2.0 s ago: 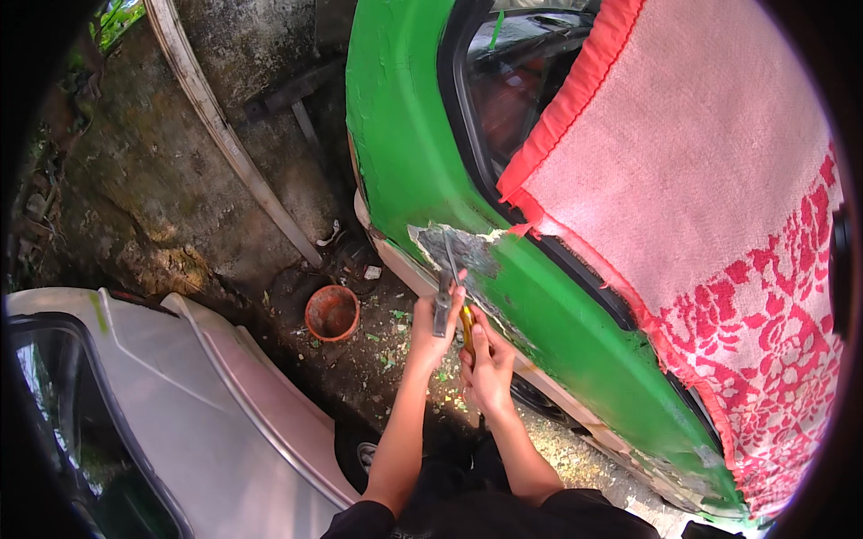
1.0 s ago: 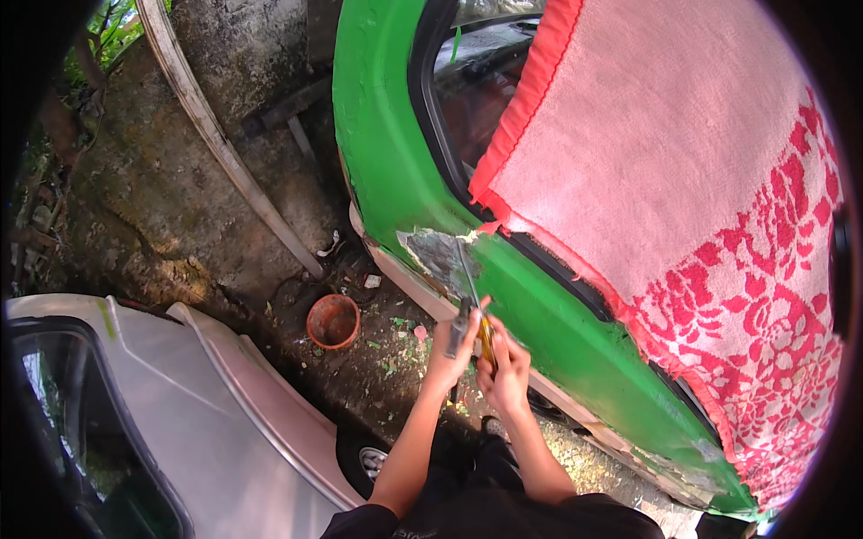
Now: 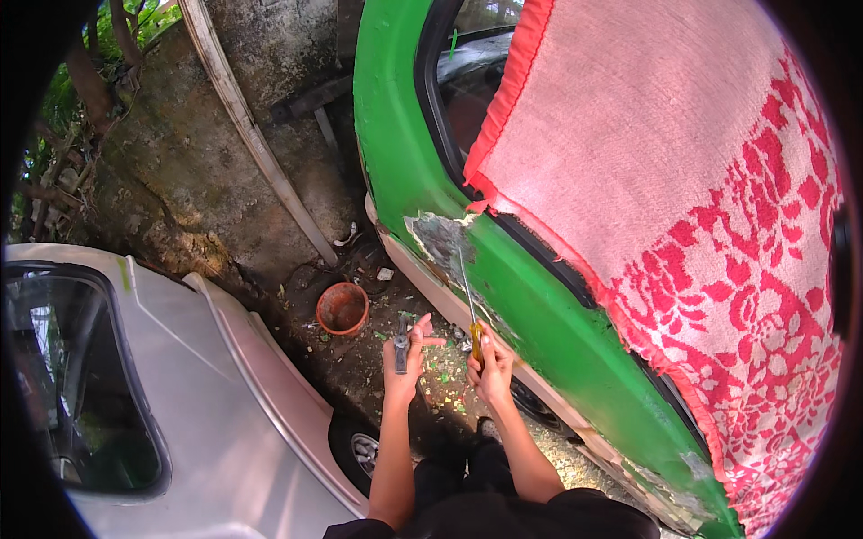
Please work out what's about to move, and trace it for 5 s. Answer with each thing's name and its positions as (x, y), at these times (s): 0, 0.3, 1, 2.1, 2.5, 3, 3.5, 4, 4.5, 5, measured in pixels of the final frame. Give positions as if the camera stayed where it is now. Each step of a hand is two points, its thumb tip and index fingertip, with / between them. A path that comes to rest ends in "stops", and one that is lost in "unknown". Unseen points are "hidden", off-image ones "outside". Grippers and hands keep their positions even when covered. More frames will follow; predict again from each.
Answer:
metal hammer with dark handle: (401, 352) (393, 364) (388, 387) (462, 538) outside outside outside outside outside outside
yellow-handled screwdriver: (472, 313) (455, 290) (463, 318) (516, 425) (556, 499) (598, 531) outside outside outside outside
left hand: (418, 324)/(428, 318) (409, 337)/(420, 330) (405, 362)/(418, 374) (430, 520)/(435, 514) outside outside outside outside outside outside
right hand: (487, 333)/(477, 317) (470, 310)/(461, 295) (481, 337)/(466, 322) (527, 419)/(511, 430) (564, 489)/(550, 498) (597, 523)/(589, 526) outside outside outside outside

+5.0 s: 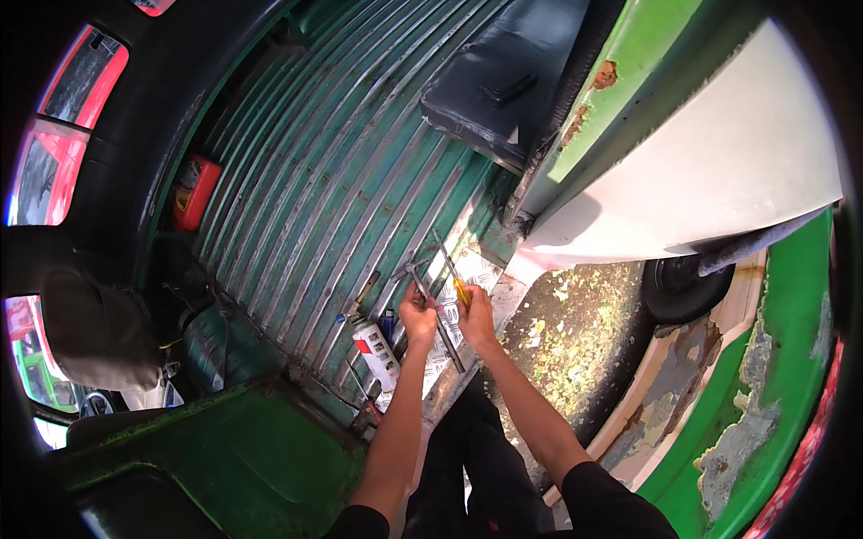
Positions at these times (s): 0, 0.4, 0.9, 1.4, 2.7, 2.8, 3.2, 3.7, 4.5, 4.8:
butane canister with torch head: (375, 352) (375, 352) (377, 353) (383, 351) (603, 406) (628, 399) (694, 361) (712, 241) (746, 135) (745, 123)
blue lighter: (388, 323) (388, 323) (388, 323) (391, 323) (660, 427) (686, 418) (728, 382) (750, 263) (777, 155) (779, 136)
left hand: (432, 301)/(416, 281) (430, 291)/(414, 277) (377, 321)/(369, 312) (383, 334)/(372, 338) (599, 402)/(595, 367) (622, 394)/(621, 359) (684, 348)/(679, 316) (707, 239)/(690, 208) (737, 138)/(726, 126) (739, 128)/(727, 119)
right hand: (459, 301)/(466, 288) (452, 298)/(462, 286) (444, 307)/(451, 296) (391, 321)/(403, 311) (654, 409)/(658, 406) (676, 405)/(679, 402) (715, 371)/(716, 367) (737, 260)/(736, 257) (770, 163)/(764, 151) (772, 144)/(769, 137)

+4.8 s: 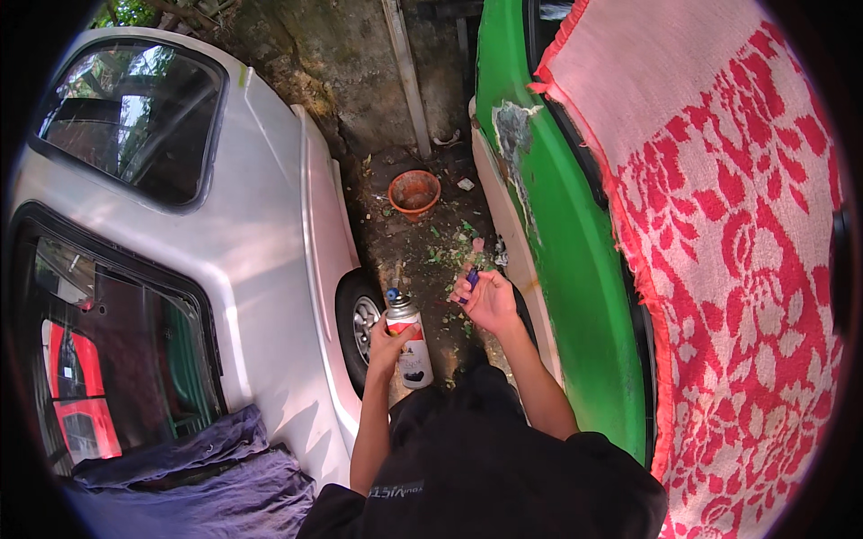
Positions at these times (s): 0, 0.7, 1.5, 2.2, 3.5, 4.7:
butane canister with torch head: (407, 340) (386, 264) (385, 232) (392, 220) (386, 222) (381, 228)
blue lighter: (468, 284) (420, 240) (408, 205) (410, 190) (414, 192) (427, 184)
left hand: (416, 329)/(406, 315) (402, 270)/(384, 242) (396, 243)/(382, 212) (403, 228)/(390, 203) (397, 230)/(378, 205) (396, 232)/(388, 211)
right hand: (480, 274)/(469, 272) (408, 232)/(412, 249) (402, 200)/(411, 216) (405, 193)/(418, 193) (403, 190)/(410, 206) (429, 174)/(426, 191)

